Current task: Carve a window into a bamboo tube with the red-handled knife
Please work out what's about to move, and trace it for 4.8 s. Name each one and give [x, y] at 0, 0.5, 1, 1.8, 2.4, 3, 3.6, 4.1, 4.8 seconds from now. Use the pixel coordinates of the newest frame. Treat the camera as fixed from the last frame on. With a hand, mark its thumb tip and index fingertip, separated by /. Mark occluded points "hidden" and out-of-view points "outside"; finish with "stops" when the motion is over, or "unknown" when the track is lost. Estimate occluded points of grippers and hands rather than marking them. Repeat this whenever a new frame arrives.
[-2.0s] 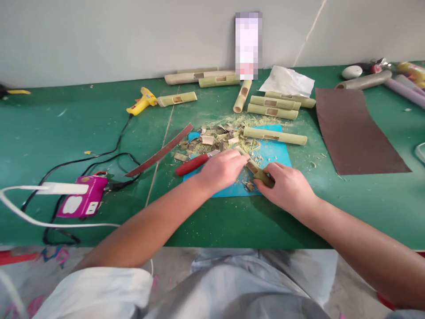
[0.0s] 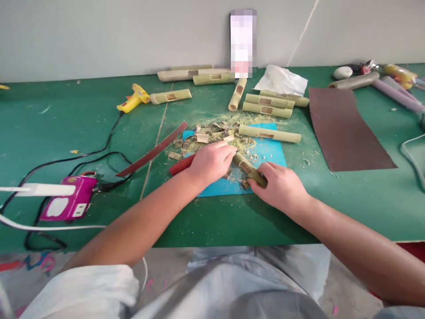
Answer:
left hand: [240, 159]/[240, 161] [240, 161]/[240, 163] [239, 160]/[241, 158] [237, 159]/[240, 156] [230, 148]/[235, 147] [234, 154]/[238, 150] [236, 156]/[239, 155] stops

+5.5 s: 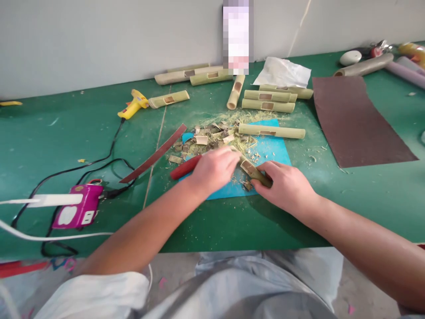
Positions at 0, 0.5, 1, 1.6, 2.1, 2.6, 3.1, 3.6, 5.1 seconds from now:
left hand: [238, 157]/[239, 158] [237, 158]/[239, 157] [236, 157]/[238, 156] [236, 158]/[239, 157] [235, 158]/[238, 157] [235, 156]/[237, 155] [235, 156]/[237, 156] [237, 160]/[240, 160] [229, 146]/[229, 153]

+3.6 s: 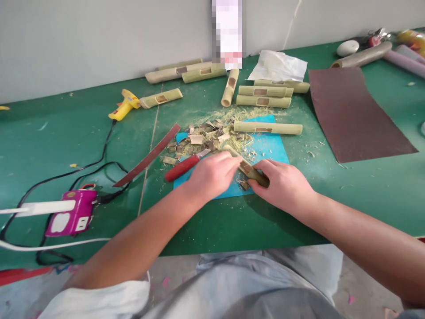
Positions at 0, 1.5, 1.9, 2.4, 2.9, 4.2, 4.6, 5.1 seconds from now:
small folded piece of brown sandpaper: hidden [212, 147] [213, 150] [213, 147] [219, 143] [243, 163] stops
left hand: [233, 158]/[236, 157] [225, 144]/[225, 151] [225, 147]/[226, 149] [224, 144]/[214, 148] [222, 143]/[217, 148] [246, 164]/[238, 165] [250, 173]/[246, 160] [248, 173]/[249, 155]
right hand: [253, 179]/[257, 177] [254, 177]/[257, 174] [254, 177]/[257, 174] [254, 178]/[258, 175] [254, 178]/[258, 176] [252, 178]/[248, 163] [254, 176]/[249, 161] [253, 176]/[250, 155]

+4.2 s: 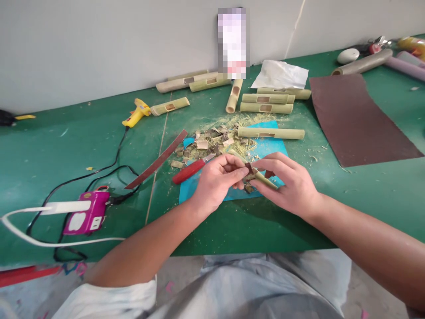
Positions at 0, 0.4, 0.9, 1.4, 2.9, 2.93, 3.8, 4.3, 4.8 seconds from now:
small folded piece of brown sandpaper: [246, 167] [249, 169] [249, 167] [245, 171] [251, 178] [251, 178] [253, 171] [222, 164] hidden
left hand: [250, 169]/[242, 169] [253, 177]/[249, 165] [252, 178]/[253, 160] [253, 178]/[253, 166] [250, 179]/[250, 186] [250, 179]/[250, 186] [253, 170]/[251, 172] [237, 162]/[237, 159] [236, 160]/[238, 161]
right hand: [256, 182]/[251, 168] [258, 180]/[253, 165] [257, 180]/[254, 160] [257, 178]/[256, 168] [258, 181]/[258, 183] [259, 181]/[258, 183] [258, 174]/[260, 179] [259, 174]/[259, 172] [258, 181]/[264, 181]

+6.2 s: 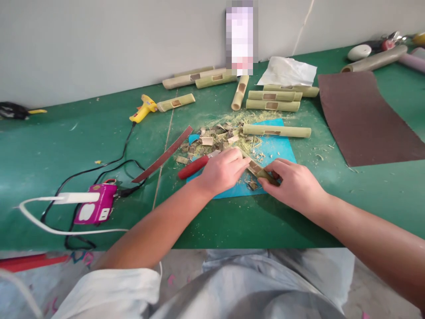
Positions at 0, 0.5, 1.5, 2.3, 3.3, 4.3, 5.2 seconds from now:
left hand: [246, 159]/[245, 160] [245, 157]/[243, 158] [245, 157]/[244, 159] [238, 147]/[240, 149] [237, 151]/[239, 148] [237, 152]/[241, 149] [242, 155]/[244, 156]

